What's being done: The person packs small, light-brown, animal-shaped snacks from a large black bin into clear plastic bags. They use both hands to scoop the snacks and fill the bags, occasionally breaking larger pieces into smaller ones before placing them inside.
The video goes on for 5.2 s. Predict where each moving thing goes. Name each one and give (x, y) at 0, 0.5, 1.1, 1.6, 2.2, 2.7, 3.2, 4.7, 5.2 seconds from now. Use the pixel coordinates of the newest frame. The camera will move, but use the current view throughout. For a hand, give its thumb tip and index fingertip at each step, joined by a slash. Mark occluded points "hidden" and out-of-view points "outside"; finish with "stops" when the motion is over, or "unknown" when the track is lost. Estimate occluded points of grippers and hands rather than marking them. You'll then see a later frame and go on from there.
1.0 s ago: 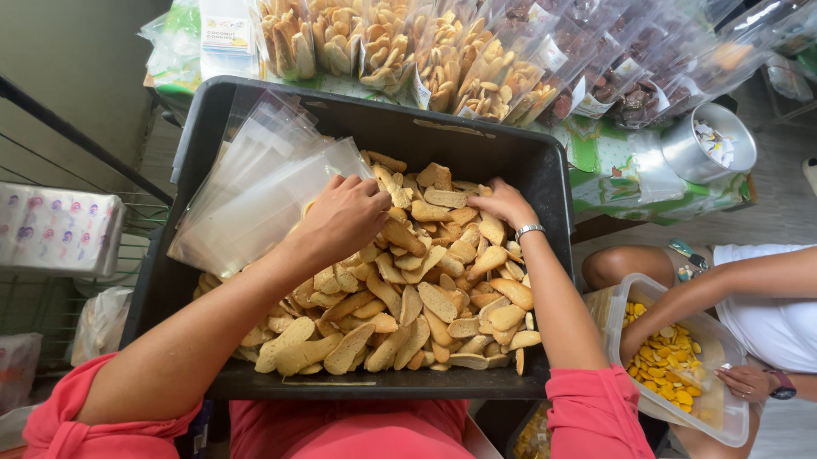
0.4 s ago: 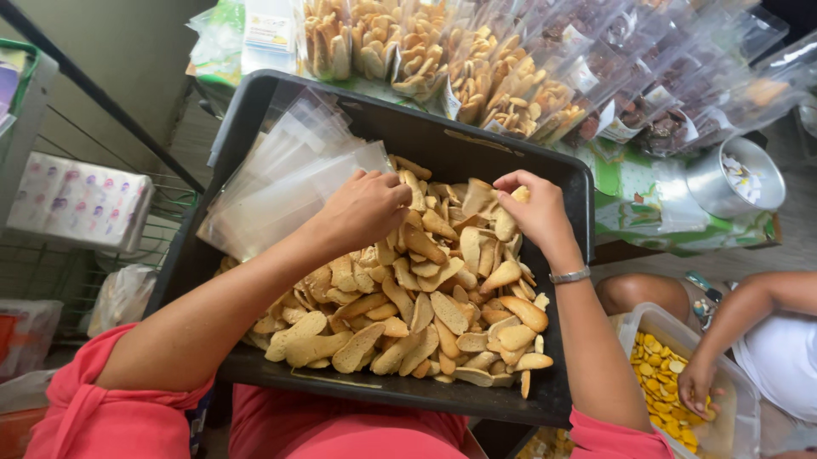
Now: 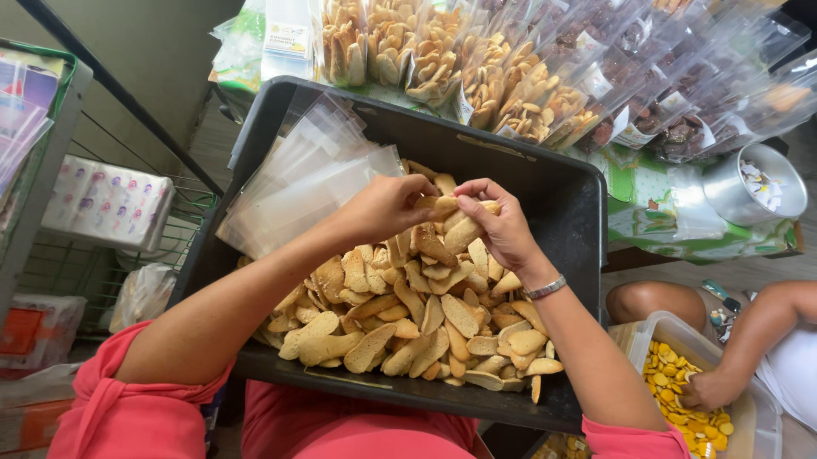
light-brown oblong biscuit: hidden hidden hidden hidden hidden hidden hidden (455, 195) (441, 207)
left hand: (438, 214)/(433, 197) (451, 205)/(434, 208) (445, 208)/(431, 209) (440, 210)/(424, 210) (400, 187)/(388, 181) (403, 197)/(394, 188) (401, 202)/(392, 194) (445, 222)/(445, 209) (444, 227)/(449, 182)
right hand: (464, 197)/(457, 192) (504, 205)/(518, 221) (503, 198)/(519, 214) (503, 195)/(498, 209) (485, 211)/(482, 234) (506, 221)/(495, 240) (495, 304)/(459, 225) (473, 202)/(454, 186) (441, 232)/(433, 200)

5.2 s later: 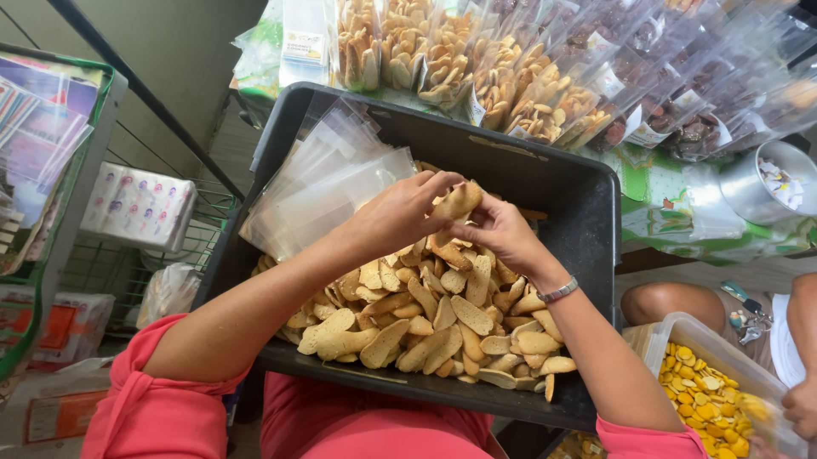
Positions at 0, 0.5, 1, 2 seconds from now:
light-brown oblong biscuit: (456, 203) (445, 215) (443, 226) hidden
left hand: (460, 222)/(464, 178) (459, 233)/(464, 201) (446, 206)/(458, 200) outside
right hand: (457, 228)/(448, 196) (444, 247)/(455, 230) (435, 244)/(434, 222) (461, 213)/(462, 195)

